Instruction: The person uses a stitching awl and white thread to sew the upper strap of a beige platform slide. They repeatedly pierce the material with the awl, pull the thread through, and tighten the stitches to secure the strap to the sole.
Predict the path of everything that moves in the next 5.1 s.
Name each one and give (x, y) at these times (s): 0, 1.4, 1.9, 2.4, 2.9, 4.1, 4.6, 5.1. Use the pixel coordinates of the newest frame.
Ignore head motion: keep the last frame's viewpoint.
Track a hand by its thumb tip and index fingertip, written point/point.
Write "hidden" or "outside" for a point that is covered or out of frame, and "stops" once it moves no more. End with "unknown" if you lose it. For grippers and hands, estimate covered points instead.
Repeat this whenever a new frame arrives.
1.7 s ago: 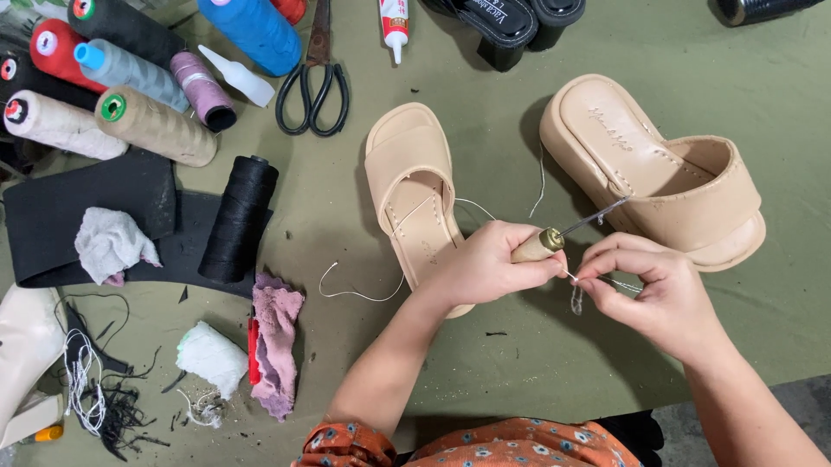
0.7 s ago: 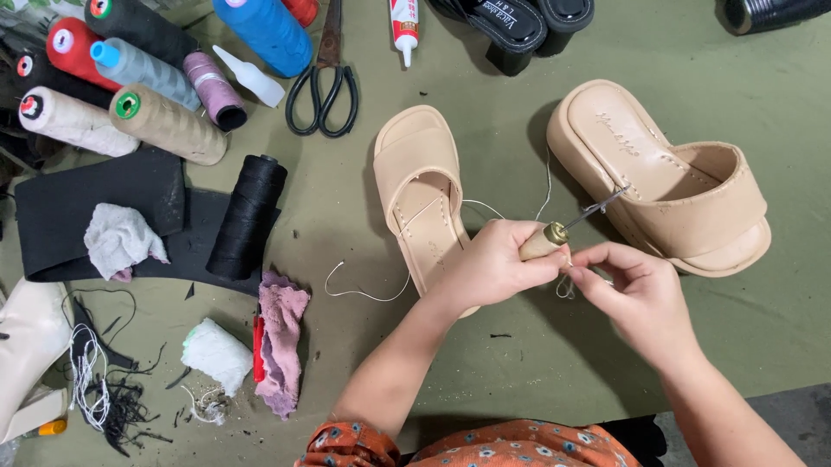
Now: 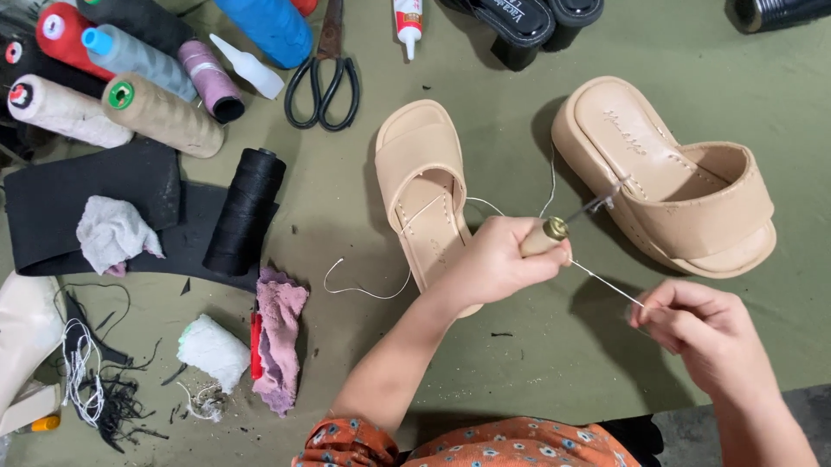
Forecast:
wooden-handled stitching awl: (554, 230) (421, 220) (384, 185) (344, 212) (299, 258) (407, 360) (334, 334) (392, 301)
beige platform slide: (427, 205) (434, 206) (438, 215) (436, 251) (422, 269) (436, 272) stops
white thread: (601, 282) (551, 233) (594, 242) (586, 242) (487, 249) (532, 228) stops
left hand: (561, 260)/(560, 266) (411, 231)/(412, 215) (413, 198)/(416, 198) (385, 225)/(384, 235) (335, 274)/(336, 278) (407, 370)/(399, 367) (350, 352)/(331, 335) (374, 333)/(365, 310)
right hand: (651, 313)/(642, 324) (638, 297)/(633, 264) (449, 279)/(491, 198) (453, 298)/(469, 264) (496, 223)/(499, 252) (453, 323)/(456, 335) (733, 245)/(753, 260) unknown

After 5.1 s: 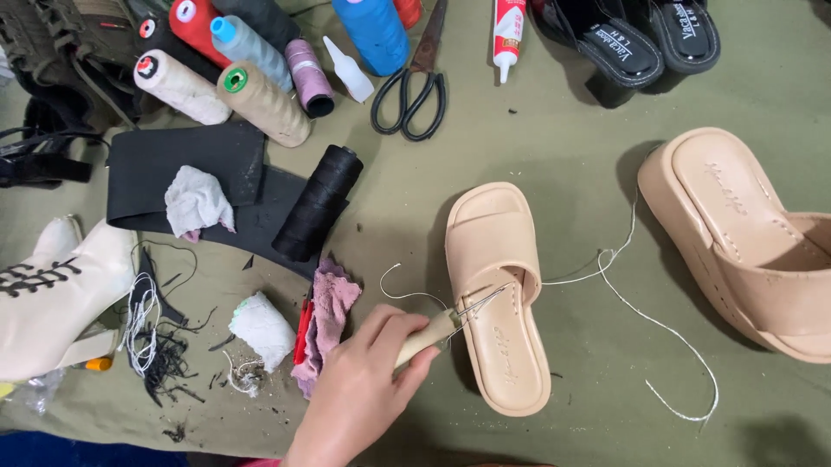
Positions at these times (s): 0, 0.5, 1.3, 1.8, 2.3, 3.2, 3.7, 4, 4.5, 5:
wooden-handled stitching awl: (449, 320) (460, 304) (479, 298) (468, 300) (475, 291) (464, 293) (465, 293) (470, 293) (468, 297) (466, 299)
left hand: (427, 349)/(422, 324) (440, 330)/(435, 311) (467, 307)/(435, 320) (443, 330)/(433, 306) (452, 306)/(433, 302) (442, 303)/(432, 299) (446, 308)/(437, 290) (448, 301)/(433, 310) (449, 309)/(433, 298) (447, 313)/(433, 298)

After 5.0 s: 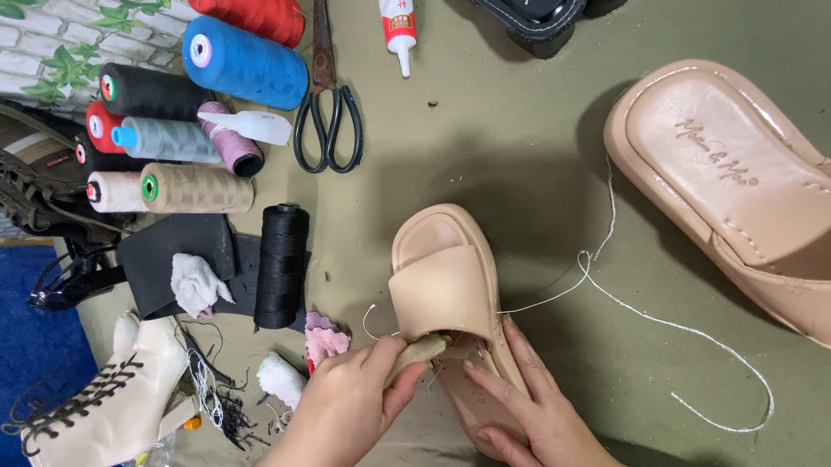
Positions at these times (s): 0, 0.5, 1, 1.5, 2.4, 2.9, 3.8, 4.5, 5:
wooden-handled stitching awl: (439, 342) (439, 344) (442, 340) (448, 333) (453, 331) (454, 324) (425, 401) (440, 406) (453, 411)
beige platform slide: (458, 328) (458, 329) (459, 326) (457, 321) (463, 341) (462, 342) (460, 402) (461, 420) (461, 420)
white thread: (587, 274) (587, 274) (587, 274) (587, 274) (587, 274) (613, 311) (555, 364) (622, 371) (675, 401)
left hand: (418, 367)/(401, 353) (425, 374)/(398, 363) (419, 351)/(401, 372) (429, 333)/(428, 357) (430, 369)/(395, 375) (421, 369)/(395, 370) (389, 438)/(393, 436) outside/(500, 449) outside
right hand: (480, 423)/(468, 367) (480, 425)/(469, 367) (481, 421)/(468, 364) (487, 416)/(468, 361) (504, 423)/(488, 377) (616, 360)/(612, 354) (515, 358)/(491, 342) (606, 440)/(584, 430) (709, 456)/(696, 464)

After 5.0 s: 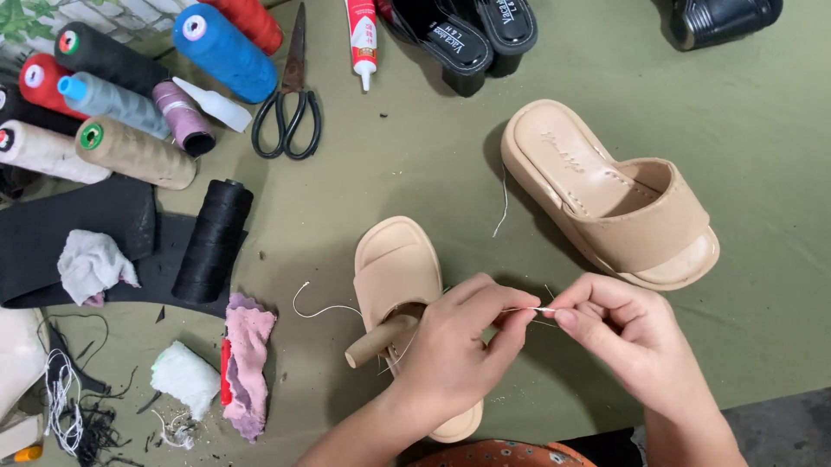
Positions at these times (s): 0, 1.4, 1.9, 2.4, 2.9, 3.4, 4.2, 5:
wooden-handled stitching awl: (390, 332) (390, 332) (390, 332) (390, 332) (390, 332) (401, 325) (352, 363) (353, 365)
beige platform slide: (405, 311) (405, 311) (405, 311) (405, 311) (405, 311) (412, 328) (384, 347) (386, 345)
white thread: (543, 310) (516, 328) (515, 326) (519, 322) (505, 317) (551, 327) (437, 305) (435, 308)
left hand: (524, 310)/(532, 304) (497, 331)/(494, 335) (488, 332)/(489, 336) (483, 326)/(483, 329) (478, 322)/(486, 322) (401, 347)/(378, 335) (350, 386)/(325, 371) (353, 385)/(330, 375)
right hand: (559, 311)/(553, 326) (522, 334)/(521, 345) (525, 328)/(516, 329) (542, 322)/(542, 336) (513, 324)/(494, 301) (673, 357)/(668, 368) (424, 309)/(435, 300) (419, 324)/(432, 312)

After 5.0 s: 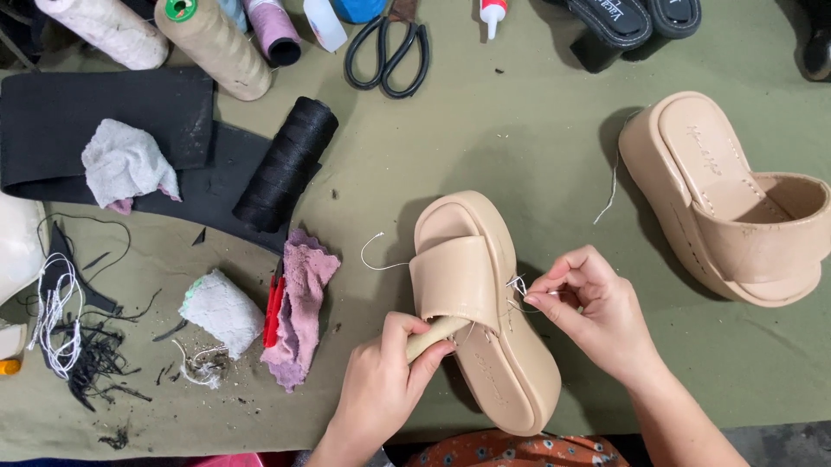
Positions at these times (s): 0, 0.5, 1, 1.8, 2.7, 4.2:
wooden-handled stitching awl: (444, 328) (451, 321) (516, 235) (524, 241) (517, 247) (507, 275)
beige platform slide: (486, 313) (497, 300) (532, 209) (531, 212) (524, 211) (523, 224)
white thread: (521, 285) (532, 268) (570, 177) (566, 177) (516, 278) (523, 255)
left hand: (445, 349)/(418, 335) (446, 336)/(429, 333) (508, 256)/(482, 252) (505, 249)/(505, 284) (495, 264)/(494, 297) (478, 296)/(488, 328)
right hand: (531, 298)/(552, 287) (551, 283)/(542, 274) (539, 233)/(585, 167) (541, 225)/(578, 169) (542, 220)/(566, 169) (536, 225)/(562, 174)

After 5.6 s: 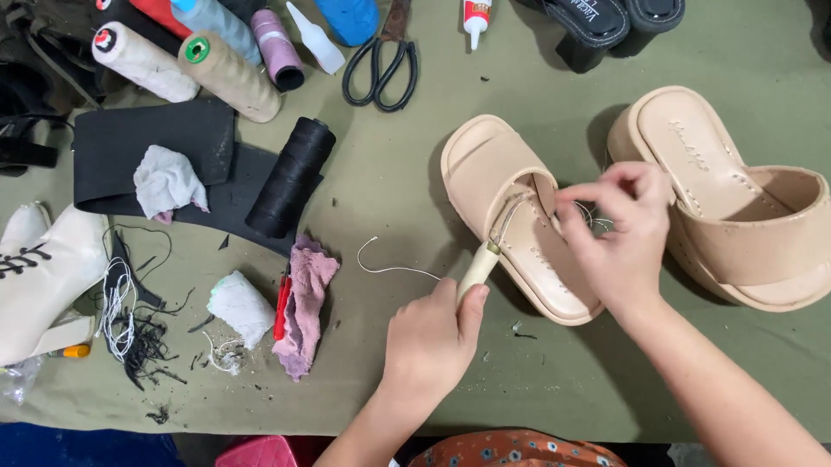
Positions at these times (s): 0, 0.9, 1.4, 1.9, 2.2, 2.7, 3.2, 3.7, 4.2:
white thread: (545, 208) (516, 206) (520, 204) stops
right hand: (564, 200)/(562, 193) (529, 193)/(523, 188) (536, 197)/(537, 198) (539, 195)/(537, 198) (539, 195)/(535, 196) (539, 194)/(537, 199) (540, 203)/(536, 202) (553, 210)/(537, 203) (552, 208)/(538, 199)

